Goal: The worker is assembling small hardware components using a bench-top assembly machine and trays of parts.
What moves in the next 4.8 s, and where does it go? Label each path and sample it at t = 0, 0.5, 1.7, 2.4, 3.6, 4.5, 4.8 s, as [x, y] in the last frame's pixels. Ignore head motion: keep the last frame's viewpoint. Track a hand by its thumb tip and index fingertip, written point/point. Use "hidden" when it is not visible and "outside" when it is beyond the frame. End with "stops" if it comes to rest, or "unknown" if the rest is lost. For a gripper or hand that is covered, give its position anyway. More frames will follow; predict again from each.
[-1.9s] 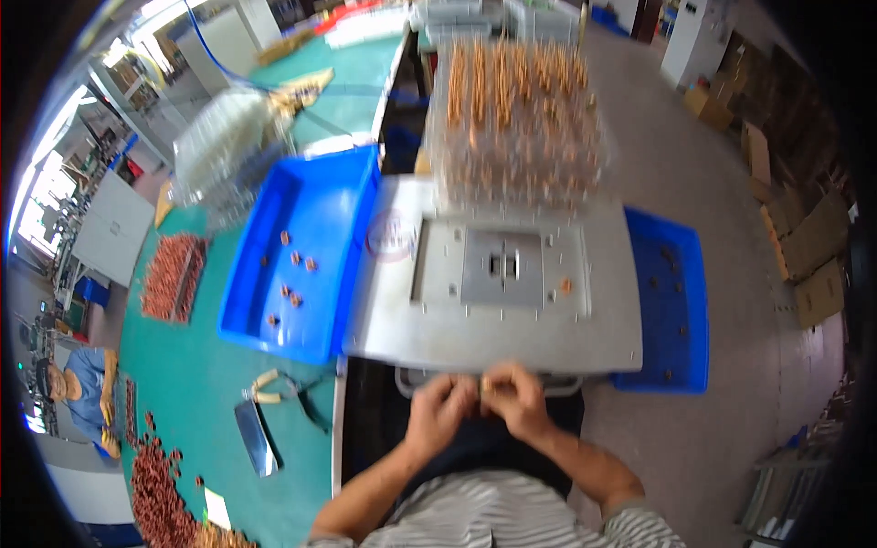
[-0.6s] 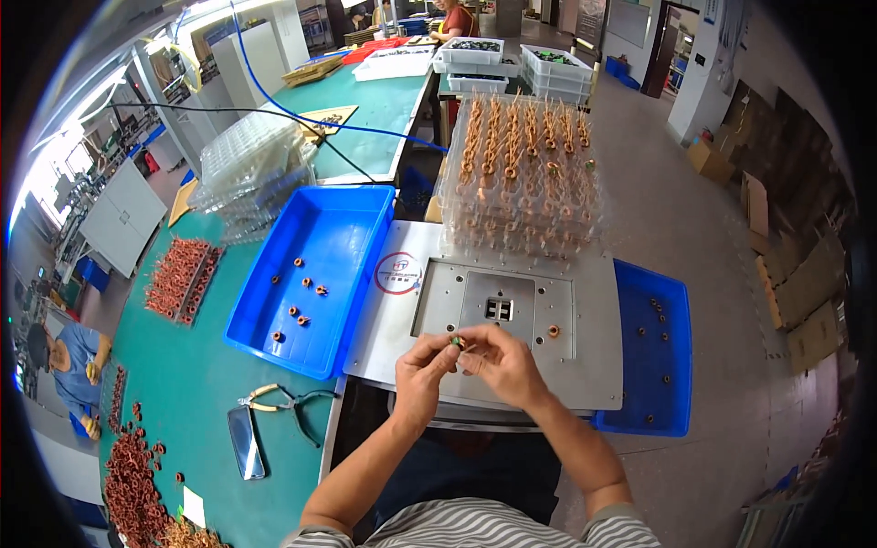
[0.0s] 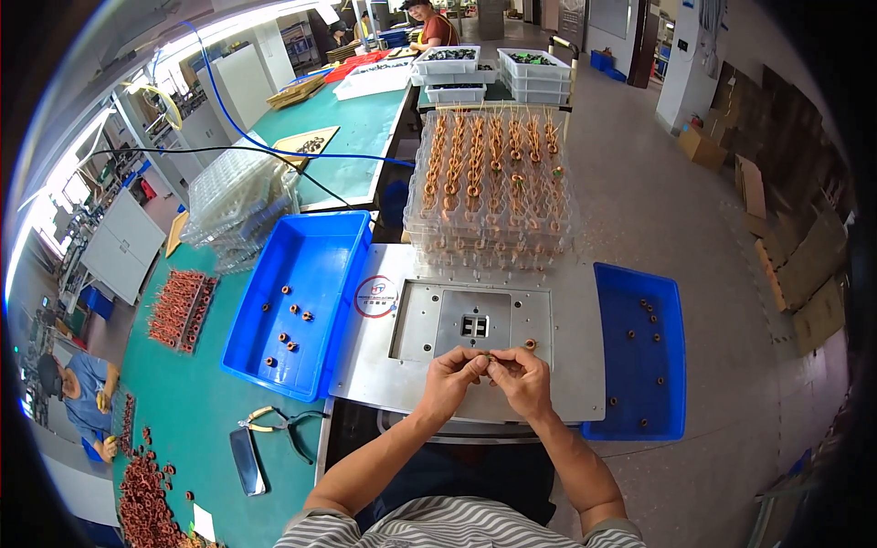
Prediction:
copper-wound toroidal coil: [489, 359] [452, 299] hidden hidden hidden hidden hidden
left hand: [483, 358]/[487, 359] [444, 295]/[454, 297] [462, 300]/[469, 305] [468, 305]/[468, 316] [469, 314]/[470, 315] [465, 310]/[468, 312] [464, 307]/[467, 310]
right hand: [490, 365]/[490, 355] [492, 189]/[496, 187] [496, 300]/[482, 300] [475, 318]/[479, 314] [480, 327]/[483, 319] stops

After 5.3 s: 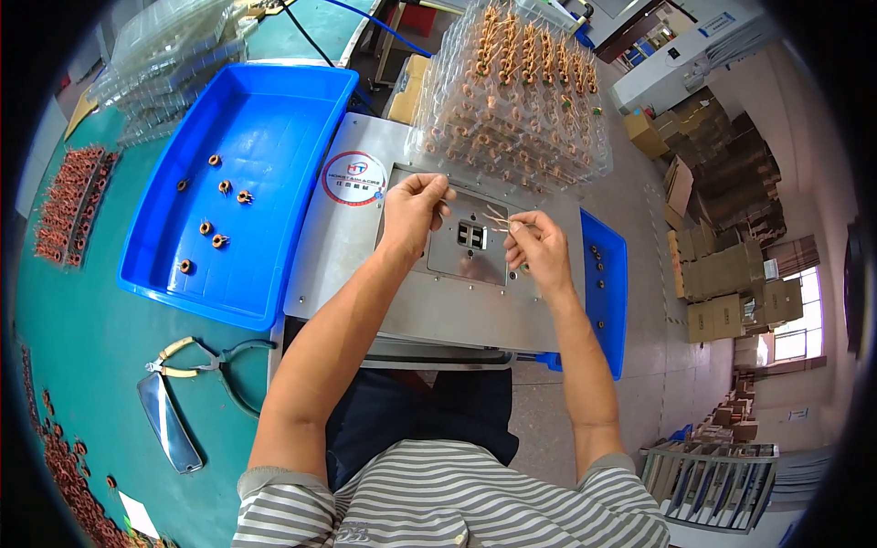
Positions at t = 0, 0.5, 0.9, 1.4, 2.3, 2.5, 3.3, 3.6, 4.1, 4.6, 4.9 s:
copper-wound toroidal coil: [522, 229] [500, 216] [485, 223] [467, 234] [461, 233] [461, 232] [484, 220] [485, 221] stops
left hand: [449, 180]/[451, 185] [443, 180]/[445, 184] [446, 179]/[447, 185] [447, 183]/[447, 188] [444, 186]/[446, 191] [447, 186]/[448, 190] [474, 203]/[483, 213] [478, 212]/[482, 214] [478, 214]/[475, 218] [475, 217]/[471, 221] [474, 222]/[467, 222]
right hand: [516, 222]/[511, 225] [497, 198]/[498, 219] [480, 209]/[484, 228] [465, 225]/[478, 232] [463, 226]/[478, 230] [467, 229]/[476, 228] [484, 228]/[490, 208] [479, 231]/[486, 214] [475, 232]/[479, 219] stops

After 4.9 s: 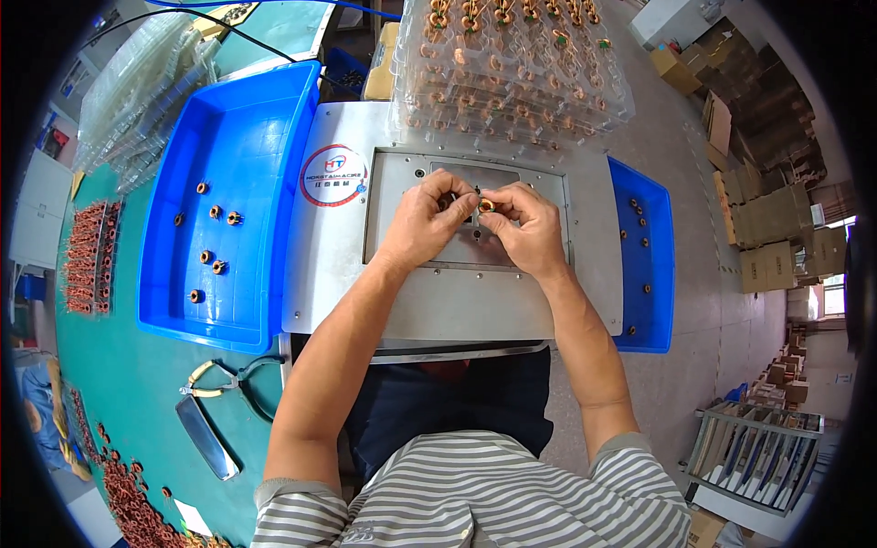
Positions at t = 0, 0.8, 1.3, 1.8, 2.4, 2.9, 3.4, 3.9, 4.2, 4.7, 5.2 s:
copper-wound toroidal coil: [486, 204] [493, 199] [488, 208] [487, 206] [485, 203] [483, 201] [487, 201] [482, 191] [469, 189] [457, 189] [445, 190]
green-cored copper coil: [603, 44] [603, 44] [603, 44] [603, 44] [603, 44] [603, 44] [603, 44] [595, 46] [563, 32] [575, 32] [587, 32]
left hand: [474, 199]/[467, 200] [478, 206]/[476, 196] [471, 206]/[468, 204] [472, 204]/[468, 208] [489, 215]/[483, 197] [486, 213]/[481, 199] [494, 212]/[490, 200] [482, 190]/[478, 191] [472, 188]/[467, 190] stops
right hand: [482, 215]/[484, 195] [485, 208]/[493, 190] [479, 218]/[484, 202] [482, 216]/[486, 201] [480, 209]/[493, 196] [478, 209]/[492, 197] [485, 205]/[499, 205] [592, 42]/[594, 41] [552, 32]/[562, 24] [554, 42]/[559, 30] [561, 27]/[567, 28]

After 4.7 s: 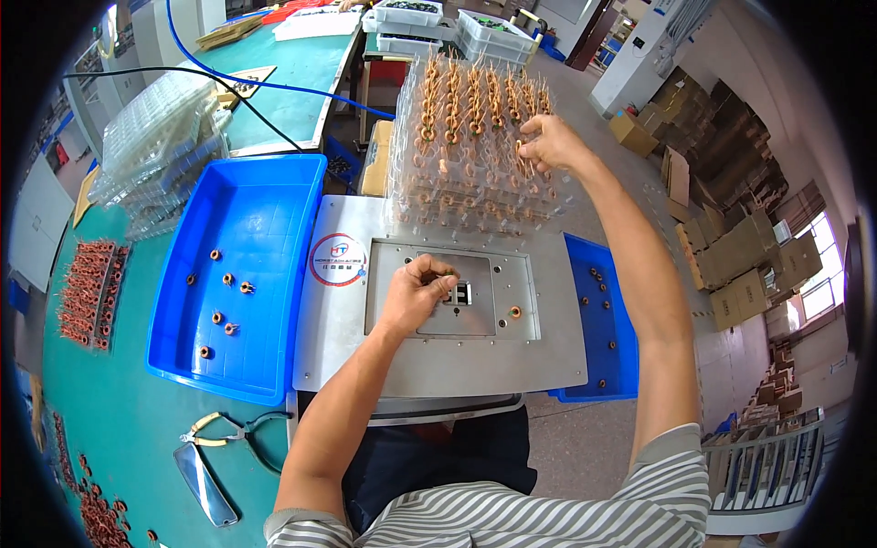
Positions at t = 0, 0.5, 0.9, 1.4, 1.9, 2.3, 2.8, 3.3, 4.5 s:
copper-wound toroidal coil: [522, 144] [527, 135] [509, 223] [483, 257] [479, 268] [469, 268] [462, 278] [465, 274] [456, 289]
green-cored copper coil: [536, 133] [546, 132] [554, 132] stops
left hand: [455, 277]/[452, 277] [455, 274]/[453, 272] [428, 247]/[435, 252] [450, 266]/[448, 269] [461, 288]/[458, 283] [442, 262]/[436, 265] stops
right hand: [518, 147]/[522, 135] [524, 136]/[529, 135] [510, 224]/[506, 210] [482, 259]/[480, 248] [480, 272]/[475, 260] [469, 271]/[464, 262] [464, 281]/[463, 273] [464, 277]/[463, 268] [456, 296]/[456, 288]

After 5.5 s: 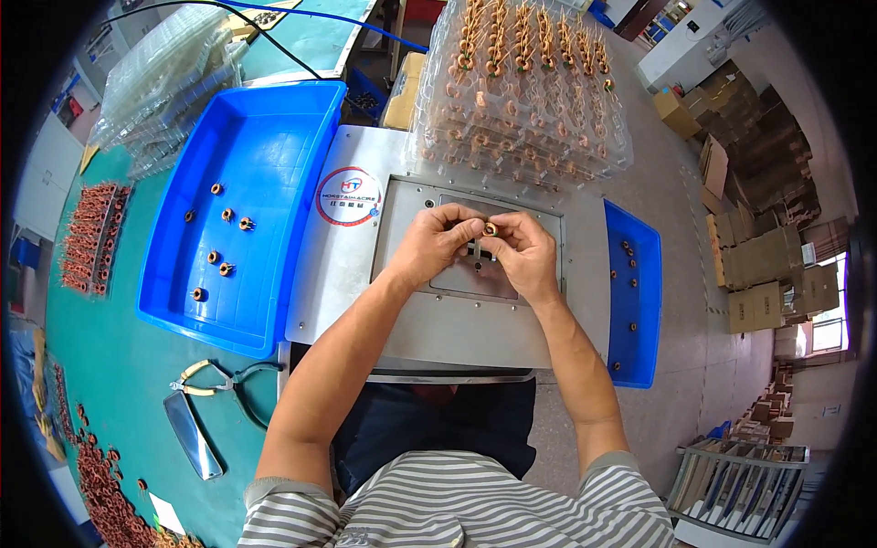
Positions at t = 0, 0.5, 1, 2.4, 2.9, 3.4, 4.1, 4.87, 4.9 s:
left hand: [482, 221]/[484, 227] [472, 206]/[479, 220] [486, 226]/[482, 232] [476, 233]/[472, 236] [478, 232]/[475, 235] [493, 242]/[488, 224] stops
right hand: [483, 238]/[491, 221] [490, 237]/[496, 220] [487, 243]/[490, 227] [485, 243]/[489, 228] [487, 241]/[493, 226] [490, 236]/[500, 222] [485, 240]/[500, 232] [497, 236]/[508, 230] [496, 236]/[508, 229]

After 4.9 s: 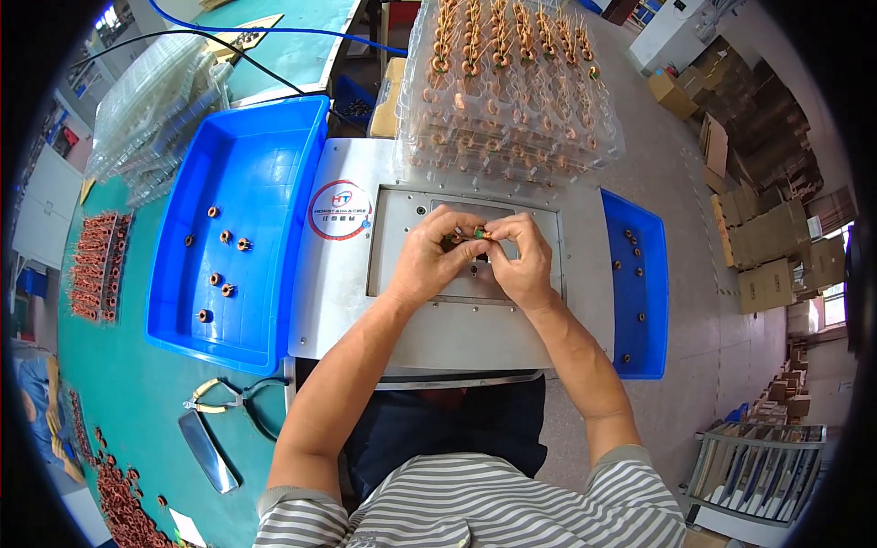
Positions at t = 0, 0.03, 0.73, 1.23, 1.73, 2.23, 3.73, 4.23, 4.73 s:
copper-wound toroidal coil: [449, 241] [450, 241] [450, 235] [441, 232] [432, 229] [423, 227] [408, 225] stops
copper-wound toroidal coil: hidden hidden hidden hidden hidden [426, 220] [408, 215] stops
copper-wound toroidal coil: [481, 233] [481, 233] [483, 230] [482, 233] [481, 235] [437, 198] hidden hidden hidden
copper-wound toroidal coil: [502, 59] [502, 59] [502, 59] [502, 59] [502, 59] [490, 59] [480, 231] [485, 225] [469, 243]
left hand: [485, 247]/[482, 223] [485, 247]/[483, 223] [478, 243]/[484, 220] [474, 232]/[480, 226] [475, 229]/[478, 227] [424, 191]/[437, 191] [405, 187]/[415, 198] stops
right hand: [488, 238]/[497, 231] [487, 238]/[497, 230] [485, 242]/[487, 221] [481, 245]/[485, 224] [482, 244]/[486, 220] [476, 52]/[484, 54] [477, 239]/[473, 226] [482, 229]/[481, 221] [469, 249]/[466, 241]

